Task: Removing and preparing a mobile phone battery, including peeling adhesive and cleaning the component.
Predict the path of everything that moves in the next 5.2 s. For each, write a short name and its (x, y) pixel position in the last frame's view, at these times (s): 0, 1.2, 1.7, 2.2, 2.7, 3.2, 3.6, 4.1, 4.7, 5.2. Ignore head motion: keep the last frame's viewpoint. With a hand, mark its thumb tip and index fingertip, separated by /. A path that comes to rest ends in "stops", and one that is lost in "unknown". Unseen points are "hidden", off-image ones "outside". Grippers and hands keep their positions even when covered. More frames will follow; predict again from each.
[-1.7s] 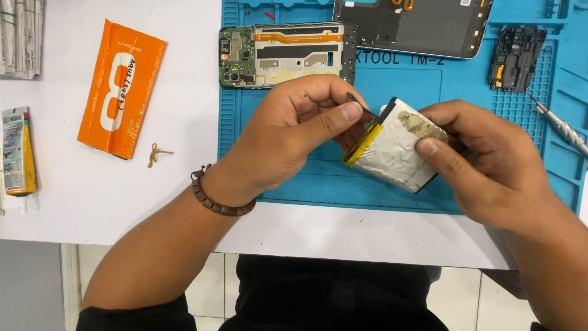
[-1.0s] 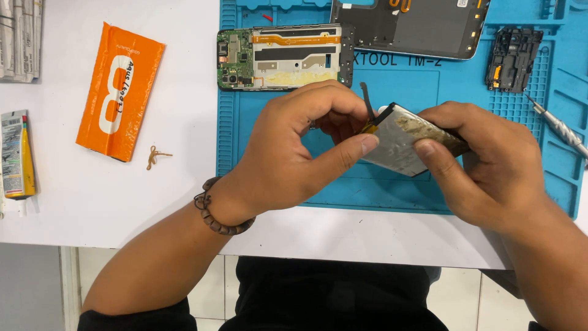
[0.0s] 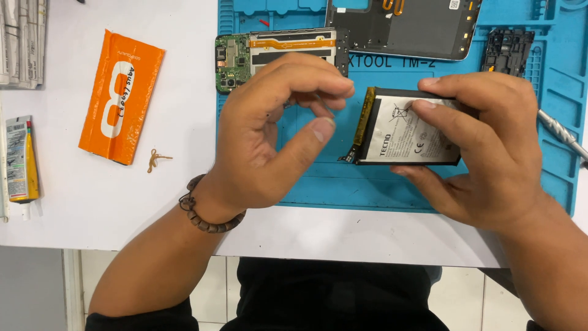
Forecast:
Tecno phone battery: (412, 129) (390, 133) (397, 123) (393, 123) (396, 131) (397, 141) (396, 150) (387, 181) (400, 148) (404, 141)
yellow tape strip: (366, 115) (342, 115) (354, 99) (351, 96) (344, 112) (342, 120) (337, 124) (293, 80) (304, 80) (306, 83)
left hand: (326, 119)/(347, 92) (329, 122)/(338, 70) (345, 116)/(338, 113) (339, 113)/(332, 123) (325, 121)/(321, 125) (326, 121)/(321, 126) (327, 115)/(319, 121) (272, 60)/(267, 72) (288, 64)/(308, 65) (286, 69)/(295, 75)
right hand: (399, 167)/(421, 107) (376, 161)/(406, 112) (383, 149)/(422, 104) (378, 146)/(417, 103) (385, 169)/(410, 103) (395, 186)/(403, 110) (397, 195)/(399, 117) (391, 221)/(387, 145) (393, 185)/(425, 126) (393, 178)/(425, 119)

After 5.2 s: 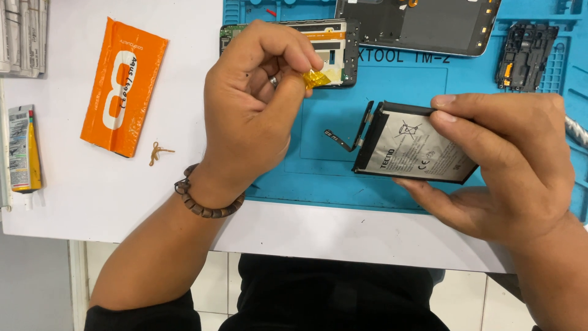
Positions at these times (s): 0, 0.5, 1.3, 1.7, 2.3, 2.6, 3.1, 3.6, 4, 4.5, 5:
Tecno phone battery: (416, 143) (416, 139) (404, 142) (403, 145) (403, 151) (402, 156) (405, 161) (400, 161) (432, 123) (398, 142) (401, 151)
yellow tape strip: (315, 80) hidden hidden (300, 137) hidden hidden hidden hidden hidden hidden hidden
left hand: (294, 65)/(304, 71) (322, 80)/(331, 71) (351, 125)/(349, 134) (361, 146)/(353, 138) (373, 160)/(349, 155) (360, 155)/(359, 152) (358, 153)/(352, 155) (371, 164)/(348, 168) (361, 134)/(344, 88) (390, 152)/(372, 173) (394, 164)/(401, 166)
right hand: (402, 181)/(439, 121) (403, 176)/(440, 117) (397, 178)/(424, 118) (392, 172)/(426, 118) (390, 170)/(418, 113) (392, 172)/(416, 118) (411, 163)/(412, 119) (400, 163)/(400, 154) (431, 143)/(459, 123) (403, 154)/(424, 154) (410, 163)/(408, 148)

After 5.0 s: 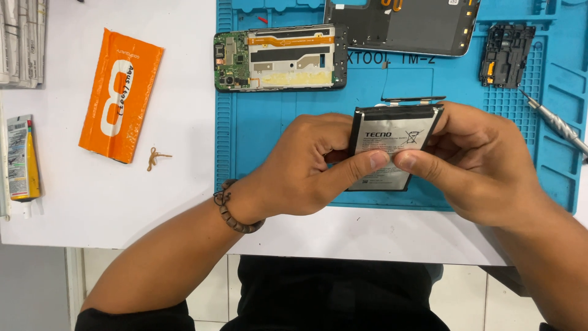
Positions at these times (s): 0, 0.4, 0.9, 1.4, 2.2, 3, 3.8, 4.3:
Tecno phone battery: (390, 147) (395, 130) (375, 152) stops
white drawer with wooden front: hidden hidden hidden hidden hidden (159, 274) (165, 307) (165, 295)
left hand: (383, 157)/(391, 161) (367, 143)/(351, 129) (341, 188)/(349, 160) (407, 328)/(426, 314) (215, 233)/(198, 218) (183, 298)/(173, 281) (159, 234)/(139, 216) (164, 199)/(151, 180)
right hand: (400, 158)/(398, 144) (408, 142)/(409, 132) (382, 162)/(400, 143) (399, 318)/(398, 308) (568, 275)/(553, 272) (438, 270)/(439, 271) outside outside

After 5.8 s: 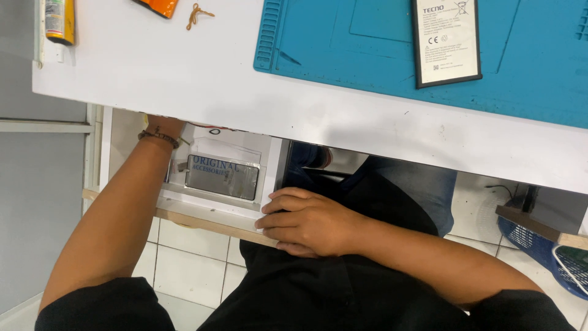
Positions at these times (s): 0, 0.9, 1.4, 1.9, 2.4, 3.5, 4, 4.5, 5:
Realme battery with green sticker: hidden (174, 158) (251, 179) (287, 182) (310, 155) (381, 150) (379, 153) (378, 144) (381, 142)
left hand: (170, 109)/(162, 86) (183, 172)/(160, 144) (264, 197)/(228, 186) (280, 191)/(281, 182) (305, 168)/(296, 140) (351, 126)/(388, 103) (338, 138)/(369, 121) (342, 126)/(372, 96) (359, 114)/(353, 124)
right hand: (273, 246)/(266, 235) (271, 247)/(262, 237) (276, 208)/(268, 172) (310, 178)/(303, 180) (439, 119)/(447, 99) (398, 142)/(389, 139) (393, 143)/(386, 146) (394, 134)/(385, 135) (403, 130)/(391, 133)

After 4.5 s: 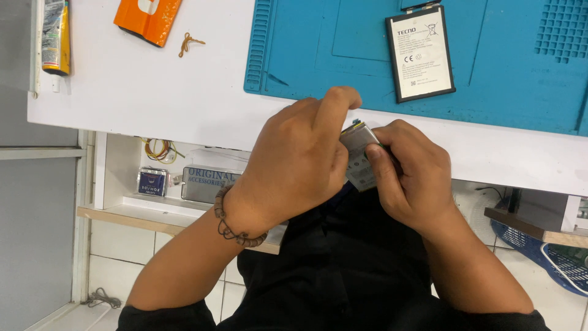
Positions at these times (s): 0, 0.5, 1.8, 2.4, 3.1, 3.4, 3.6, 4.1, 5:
Tecno phone battery: (420, 53) (420, 53) (360, 104) (361, 104) (359, 105) (357, 106) (357, 106) (364, 104) (458, 62)
Realme battery with green sticker: (362, 154) (364, 152) (326, 72) (327, 77) (326, 81) (327, 82) (327, 82) (322, 105) (353, 137)
left hand: (327, 139)/(352, 111) (341, 127)/(337, 137) (320, 101)/(325, 82) (318, 107)/(326, 84) (322, 115)/(326, 87) (324, 117)/(326, 88) (324, 117)/(326, 88) (337, 124)/(327, 89) (335, 133)/(345, 108)
right hand: (376, 144)/(368, 146) (384, 140)/(374, 143) (341, 136)/(389, 85) (344, 136)/(386, 90) (341, 137)/(385, 89) (341, 138)/(383, 90) (341, 138)/(383, 90) (348, 132)/(398, 89) (408, 114)/(401, 95)

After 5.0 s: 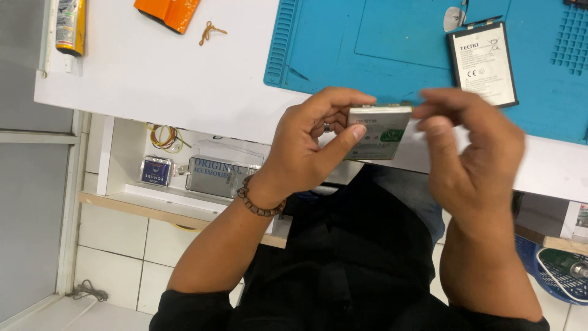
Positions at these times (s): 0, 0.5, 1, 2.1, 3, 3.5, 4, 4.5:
Tecno phone battery: (482, 66) (482, 66) (482, 66) (482, 66) (482, 66) (488, 60) (490, 57) (542, 60)
Realme battery with green sticker: (378, 132) (359, 173) (338, 194) hidden hidden hidden hidden hidden
left hand: (361, 128)/(371, 104) (352, 166)/(369, 151) (328, 180)/(330, 183) (160, 123)/(152, 119) (148, 123)/(142, 121) (153, 113)/(157, 109) (170, 126)/(166, 121) (197, 191)/(184, 175)
right hand: (433, 113)/(424, 95) (381, 157)/(375, 158) (353, 183)/(346, 178) (498, 112)/(511, 99) (454, 89)/(495, 54) (453, 86)/(485, 60) (492, 73)/(508, 61) (547, 88)/(537, 72)

